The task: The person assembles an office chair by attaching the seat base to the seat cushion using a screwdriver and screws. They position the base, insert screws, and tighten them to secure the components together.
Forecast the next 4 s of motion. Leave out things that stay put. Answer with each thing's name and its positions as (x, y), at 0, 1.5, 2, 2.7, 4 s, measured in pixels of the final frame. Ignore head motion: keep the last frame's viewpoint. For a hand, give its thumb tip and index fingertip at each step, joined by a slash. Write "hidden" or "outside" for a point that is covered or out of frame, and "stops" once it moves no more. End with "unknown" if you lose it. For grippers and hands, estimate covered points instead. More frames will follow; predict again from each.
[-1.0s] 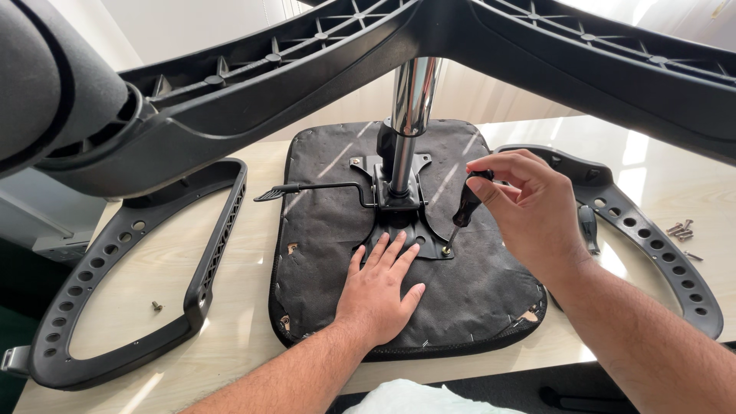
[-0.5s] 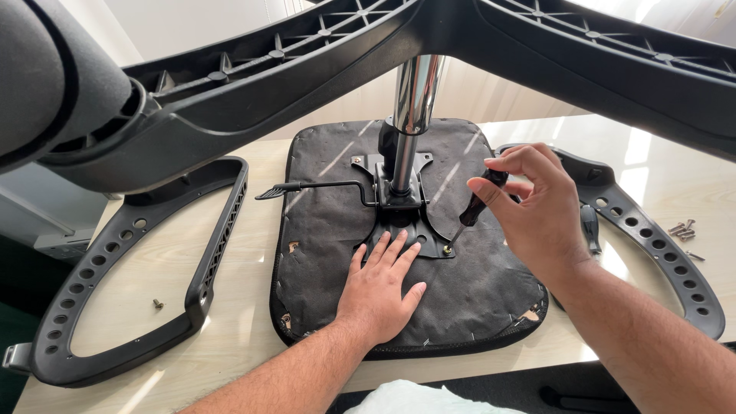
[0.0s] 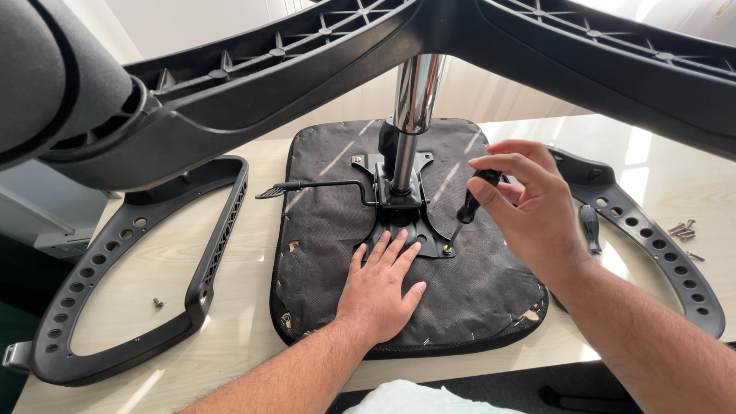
right hand: (475, 182)/(470, 164) (486, 178)/(488, 152) (489, 175)/(500, 152) (457, 180)/(458, 161) (473, 166)/(476, 145)

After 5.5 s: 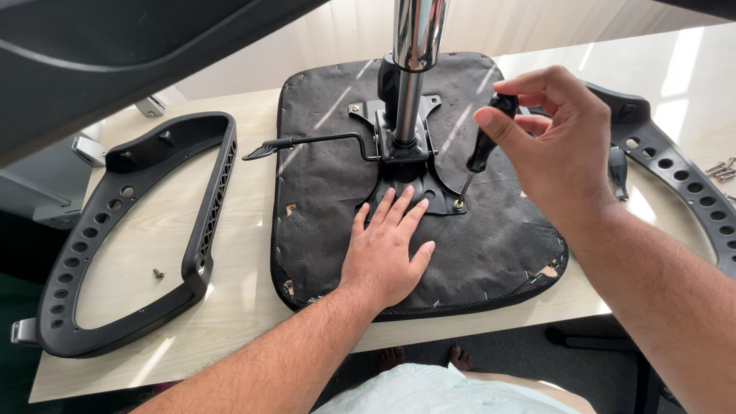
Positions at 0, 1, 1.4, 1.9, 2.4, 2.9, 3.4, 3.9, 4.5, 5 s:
right hand: (481, 111)/(493, 90) (494, 112)/(500, 90) (499, 115)/(487, 82) (478, 124)/(474, 88) (478, 135)/(476, 87) (489, 132)/(477, 100) (486, 130)/(485, 99) (495, 123)/(488, 92) (504, 120)/(494, 98) (486, 132)/(480, 96)

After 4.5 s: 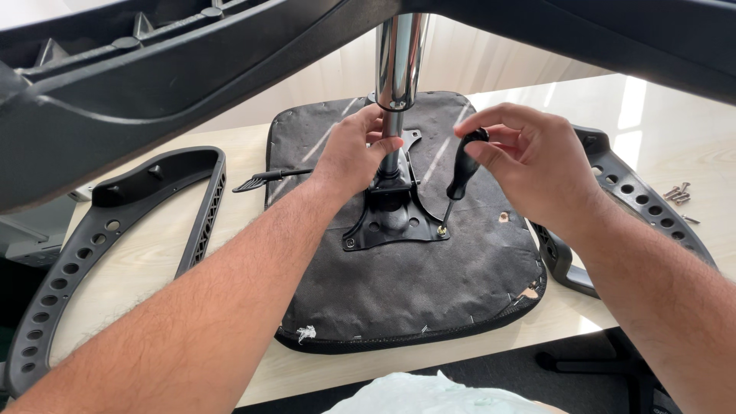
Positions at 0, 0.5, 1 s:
right hand: (468, 156)/(457, 136) (451, 167)/(444, 135) (436, 170)/(439, 141)

